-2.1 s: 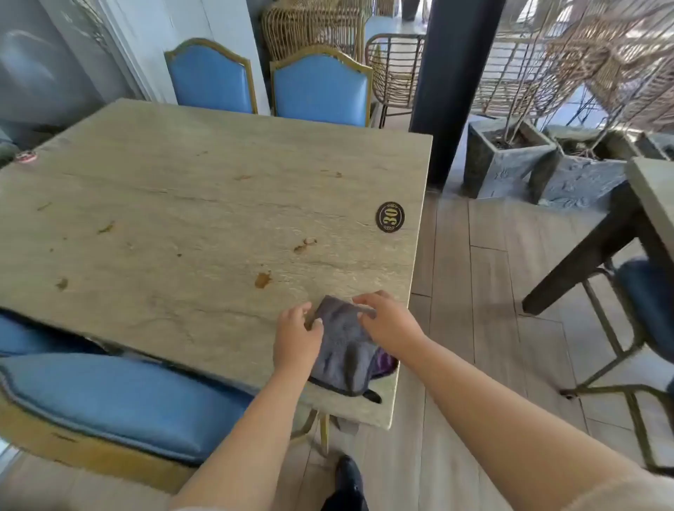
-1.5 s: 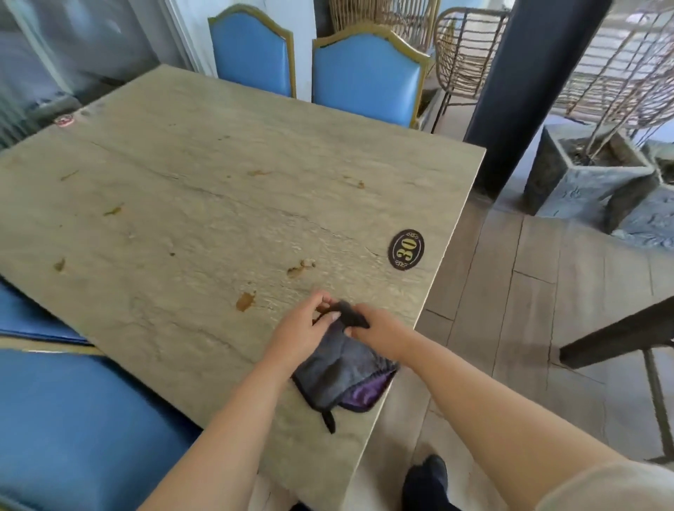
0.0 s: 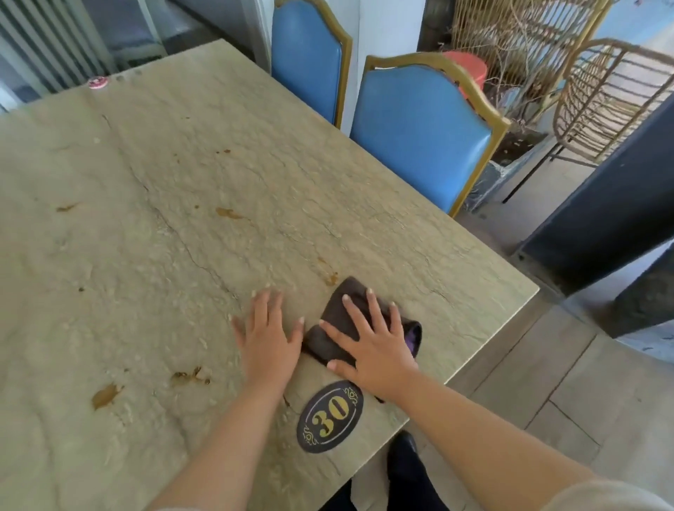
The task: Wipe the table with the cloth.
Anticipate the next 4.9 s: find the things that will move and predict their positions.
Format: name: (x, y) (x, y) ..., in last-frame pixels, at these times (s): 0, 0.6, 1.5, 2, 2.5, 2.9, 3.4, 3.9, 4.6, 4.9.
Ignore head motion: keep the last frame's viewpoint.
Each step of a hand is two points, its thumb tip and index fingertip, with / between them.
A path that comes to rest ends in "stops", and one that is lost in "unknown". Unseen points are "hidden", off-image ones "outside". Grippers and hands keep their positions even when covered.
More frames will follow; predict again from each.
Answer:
dark gray and purple cloth: (360, 329) (320, 287) (325, 322) (397, 365) (457, 334) (438, 278) (367, 239) (296, 236) (363, 196) (413, 274)
left hand: (300, 318)/(278, 292) (272, 313)/(252, 295) (269, 319)/(251, 288) (318, 324)/(311, 301) (375, 320)/(359, 295) (373, 272)/(362, 250) (344, 273)/(307, 262) (345, 275)/(308, 267) (345, 271)/(307, 261) (339, 276)/(311, 262)
right hand: (328, 358)/(322, 317) (310, 311)/(288, 294) (324, 352)/(296, 338) (388, 395)/(360, 369) (444, 359)/(422, 326) (425, 304)/(403, 276) (362, 264)/(337, 247) (294, 258)/(268, 250) (346, 209)/(336, 191) (410, 301)/(382, 283)

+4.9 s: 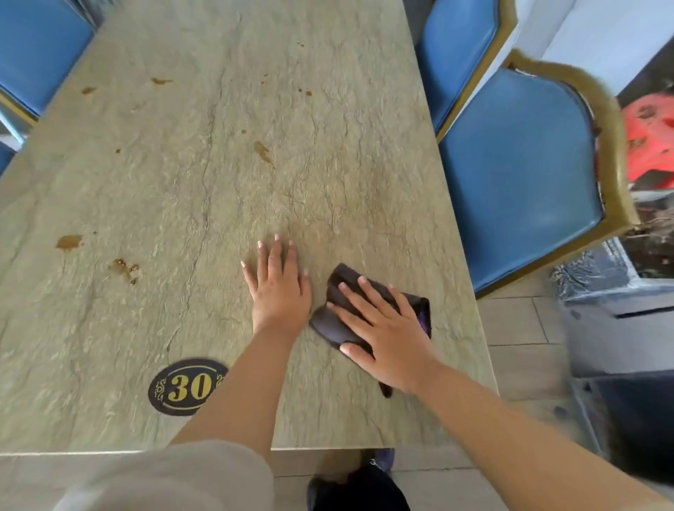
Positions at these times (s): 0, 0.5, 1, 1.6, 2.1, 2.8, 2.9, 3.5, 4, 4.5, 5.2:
dark gray and purple cloth: (372, 318) (404, 388) (388, 301) (336, 256) (386, 298) (425, 267) (433, 260) (355, 184) (354, 157) (327, 131) (334, 141)
left hand: (301, 269)/(287, 240) (324, 346)/(316, 308) (323, 337)/(316, 304) (379, 243)/(346, 218) (436, 292)/(404, 256) (447, 241)/(416, 224) (457, 237)/(429, 218) (380, 169)/(352, 153) (372, 145)/(344, 132) (342, 115)/(313, 108) (346, 163)/(319, 176)
right hand: (344, 343)/(334, 305) (376, 414)/(367, 367) (373, 293)/(360, 253) (424, 238)/(406, 218) (430, 230)/(411, 210) (427, 191)/(388, 185) (409, 182)/(377, 176) (346, 133)/(324, 131) (338, 126)/(315, 119) (341, 109)/(321, 111) (348, 153)/(317, 145)

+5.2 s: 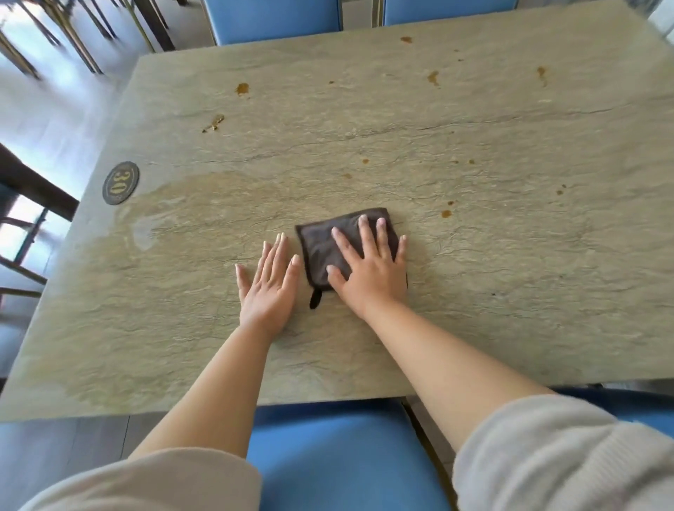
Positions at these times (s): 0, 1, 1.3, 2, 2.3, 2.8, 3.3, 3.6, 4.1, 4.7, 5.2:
dark gray and purple cloth: (350, 250) (456, 289) (414, 235) (440, 219) (412, 317) (468, 339) (564, 293) (564, 228) (532, 187) (625, 227) (617, 210)
left hand: (296, 260)/(288, 236) (354, 262)/(352, 239) (355, 262)/(340, 229) (350, 259)/(333, 223) (352, 262)/(346, 233) (394, 267)/(379, 242) (483, 271)/(461, 246) (487, 259)/(461, 230) (480, 262)/(451, 232) (505, 257)/(470, 235) (549, 241)/(520, 212)
right hand: (331, 267)/(338, 230) (449, 305)/(441, 267) (384, 248)/(389, 213) (426, 231)/(415, 204) (397, 349)/(373, 312) (468, 376)/(433, 339) (548, 323)/(516, 283) (541, 245)/(530, 210) (517, 200)/(502, 175) (603, 237)/(591, 207) (598, 218)/(590, 189)

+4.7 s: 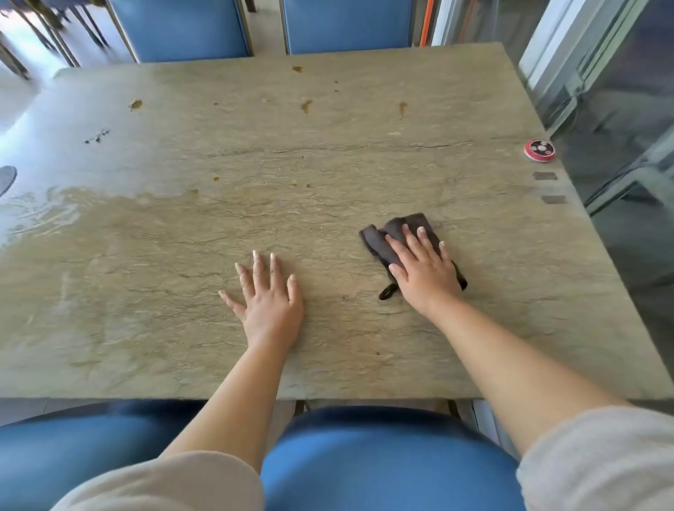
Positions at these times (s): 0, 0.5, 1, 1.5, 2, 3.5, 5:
dark gray and purple cloth: (413, 255) (411, 238) (397, 270) (370, 354) (517, 374) (473, 220) (590, 319)
left hand: (289, 275)/(271, 253) (335, 264)/(320, 235) (326, 264)/(319, 234) (339, 275)/(347, 253) (389, 305)/(383, 265) (504, 240)/(498, 202) (631, 359)/(640, 317)
right hand: (391, 263)/(389, 234) (390, 244)/(395, 217) (400, 280)/(367, 267) (379, 362)/(334, 353) (535, 378)/(502, 381) (571, 274)/(568, 248) outside/(673, 318)

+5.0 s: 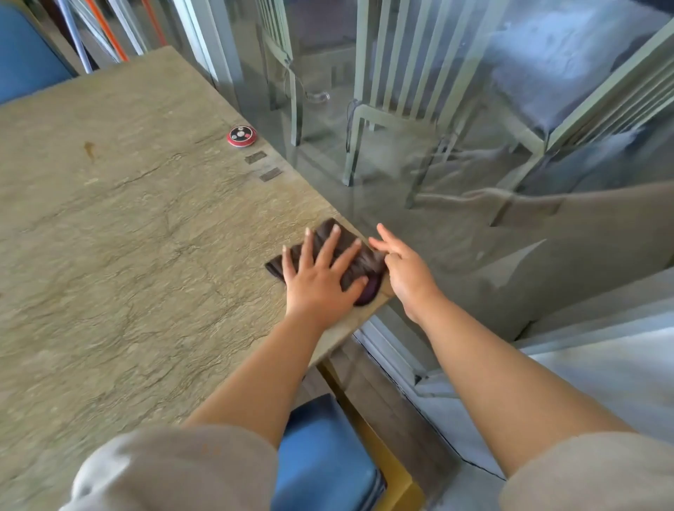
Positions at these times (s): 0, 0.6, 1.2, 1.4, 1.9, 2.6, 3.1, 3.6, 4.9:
dark gray and purple cloth: (330, 263) (279, 283) (210, 387) (184, 408) outside outside outside outside outside
left hand: (365, 276)/(358, 239) (316, 292)/(304, 252) (119, 365)/(113, 339) (64, 417)/(67, 383) outside outside outside outside outside
right hand: (390, 258)/(377, 227) (364, 271)/(352, 243) (196, 426)/(160, 390) (179, 426)/(147, 409) outside outside outside outside outside

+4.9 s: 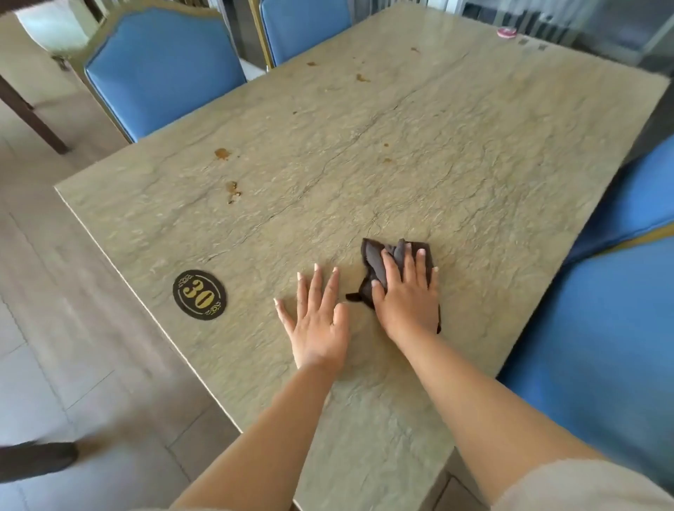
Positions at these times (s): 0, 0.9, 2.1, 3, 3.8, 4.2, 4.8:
dark gray and purple cloth: (400, 282) (261, 239) (221, 252) (175, 243) (189, 238) (189, 230) (177, 163)
left hand: (342, 302)/(336, 266) (196, 226)/(207, 206) (164, 188)/(190, 172) (154, 192)/(189, 177) (179, 261)/(213, 251) (178, 252)/(212, 243) (168, 177)/(197, 177)
right hand: (376, 280)/(387, 250) (236, 236)/(261, 212) (213, 241)/(247, 235) (159, 234)/(193, 230) (218, 268)/(248, 247) (207, 267)/(236, 248) (151, 236)/(174, 234)

